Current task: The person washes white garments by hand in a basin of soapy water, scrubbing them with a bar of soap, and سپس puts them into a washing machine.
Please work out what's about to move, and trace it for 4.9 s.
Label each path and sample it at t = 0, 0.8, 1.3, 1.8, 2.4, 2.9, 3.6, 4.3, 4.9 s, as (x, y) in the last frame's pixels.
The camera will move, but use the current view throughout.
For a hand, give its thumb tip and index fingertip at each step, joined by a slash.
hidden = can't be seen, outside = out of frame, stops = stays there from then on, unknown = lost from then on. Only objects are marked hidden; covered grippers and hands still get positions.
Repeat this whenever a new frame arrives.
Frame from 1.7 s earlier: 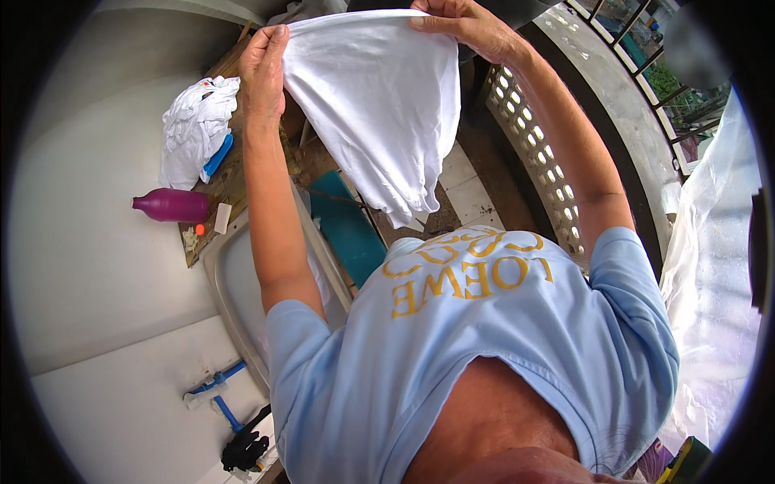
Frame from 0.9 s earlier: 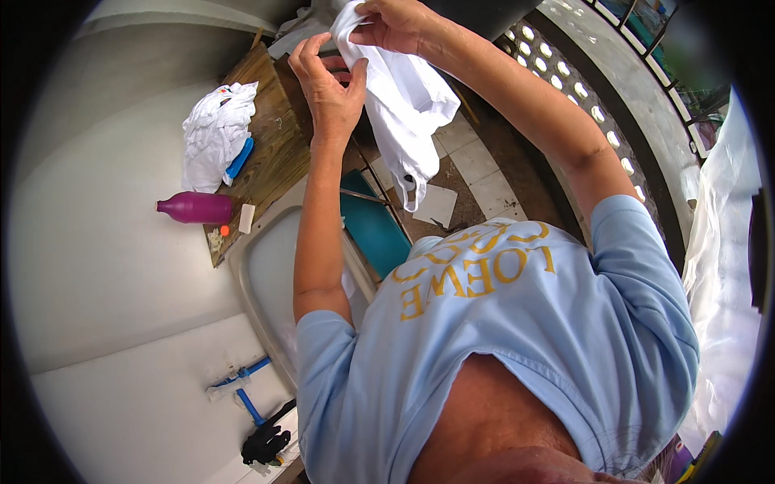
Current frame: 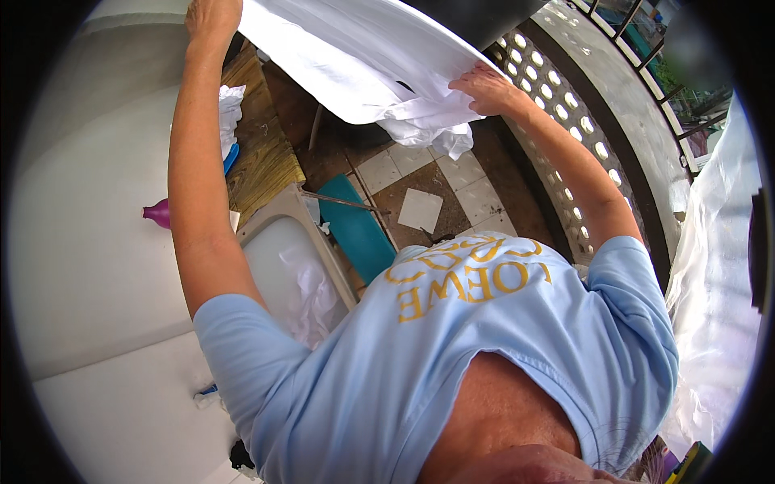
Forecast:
white T-shirt with colorful logo: (369, 63) (412, 47) (410, 54) (408, 44) (430, 56) (448, 82) (434, 95) (422, 88) (415, 89)
left hand: outside (213, 48)/(233, 37) (216, 43)/(223, 47) (216, 28)/(218, 38) (189, 57)/(198, 55) (182, 82)/(200, 72) (203, 58)/(210, 64) (219, 63)/(231, 62) outside/(312, 9)
right hand: (473, 102)/(456, 86) outside outside outside outside outside (593, 3)/outside (569, 2)/outside (415, 66)/(410, 44)

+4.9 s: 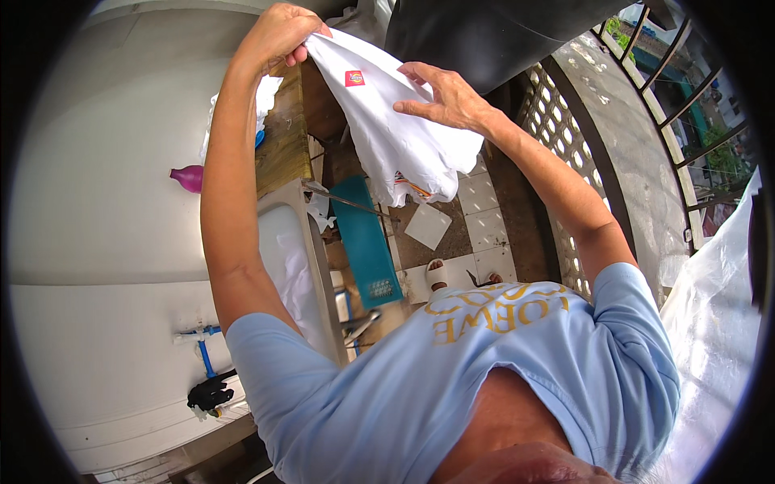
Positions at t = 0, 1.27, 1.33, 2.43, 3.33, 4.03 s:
white T-shirt with colorful logo: (400, 121) (427, 98) (425, 100) (408, 139) (392, 120) (314, 164)
left hand: (317, 27)/(316, 40) (348, 107)/(352, 111) (335, 112)/(341, 115) (344, 102)/(355, 99) (376, 115)/(383, 104) (287, 108)/(297, 106)
right hand: (404, 98)/(410, 75) outside outside (440, 25)/(433, 41) (375, 18)/(372, 36) (369, 92)/(372, 91)

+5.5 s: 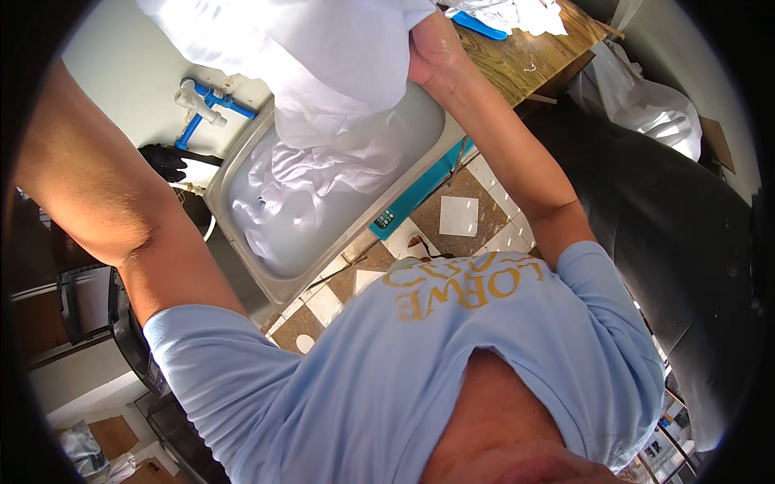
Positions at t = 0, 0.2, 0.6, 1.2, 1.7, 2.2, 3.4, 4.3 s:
white T-shirt with colorful logo: (327, 54) (326, 72) (336, 132) (346, 151) (335, 139) (315, 121) (313, 140) (308, 144)
white bar of soap: (415, 45) (415, 45) (415, 45) (415, 45) (410, 47) (408, 36) (338, 141) (367, 82)
right hand: outside (397, 82)/(393, 58) (354, 97)/(343, 76) (368, 128)/(359, 123) (423, 52)/(409, 36) (422, 40)/(400, 30) (338, 149)/(327, 137) (350, 70)/(345, 76)

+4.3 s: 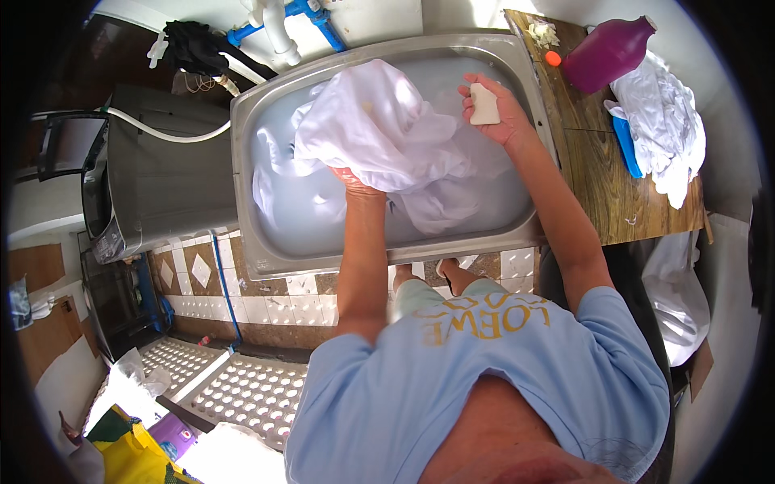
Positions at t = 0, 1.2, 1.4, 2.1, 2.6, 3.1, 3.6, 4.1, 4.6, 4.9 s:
white T-shirt with colorful logo: (378, 127) (380, 131) (379, 133) (383, 148) (395, 145) (400, 141) (392, 134) (393, 129) (420, 108) (430, 107)
white bar of soap: (484, 105) (471, 95) (444, 87) hidden hidden (428, 59) (560, 96) (559, 104) stops
left hand: (359, 113)/(361, 93) (382, 110)/(361, 92) (389, 107)/(366, 83) (400, 114)/(378, 92) (401, 117)/(378, 95) (389, 119)/(377, 99) (376, 119)/(375, 98) (369, 107)/(377, 80) (407, 140)/(395, 114) (378, 149)/(383, 164)
right hand: (477, 78)/(465, 77) (473, 71)/(455, 72) (439, 64)/(421, 64) (349, 147)/(344, 138) (367, 112)/(364, 100) (406, 64)/(411, 55) (553, 68)/(553, 70) (401, 199)/(401, 213) (529, 81)/(451, 49) (540, 82)/(452, 50)

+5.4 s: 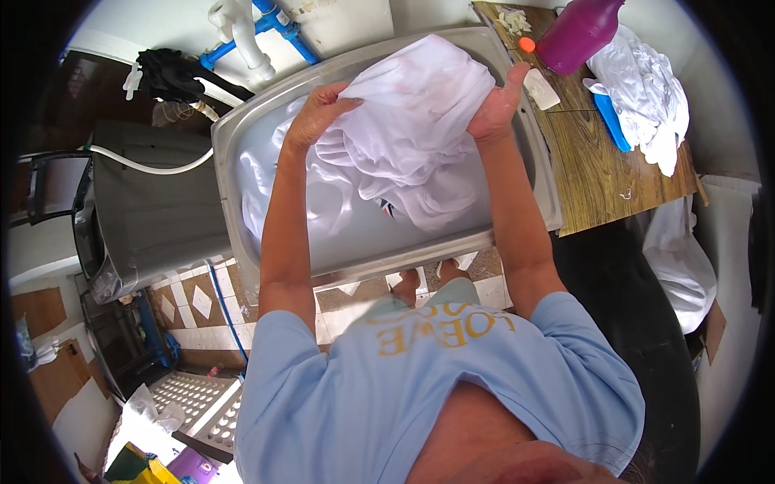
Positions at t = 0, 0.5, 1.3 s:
left hand: (359, 105)/(370, 85) (341, 75)/(352, 71) (362, 117)/(359, 101)
right hand: (527, 64)/(439, 53) (505, 62)/(429, 57) (496, 77)/(423, 77)

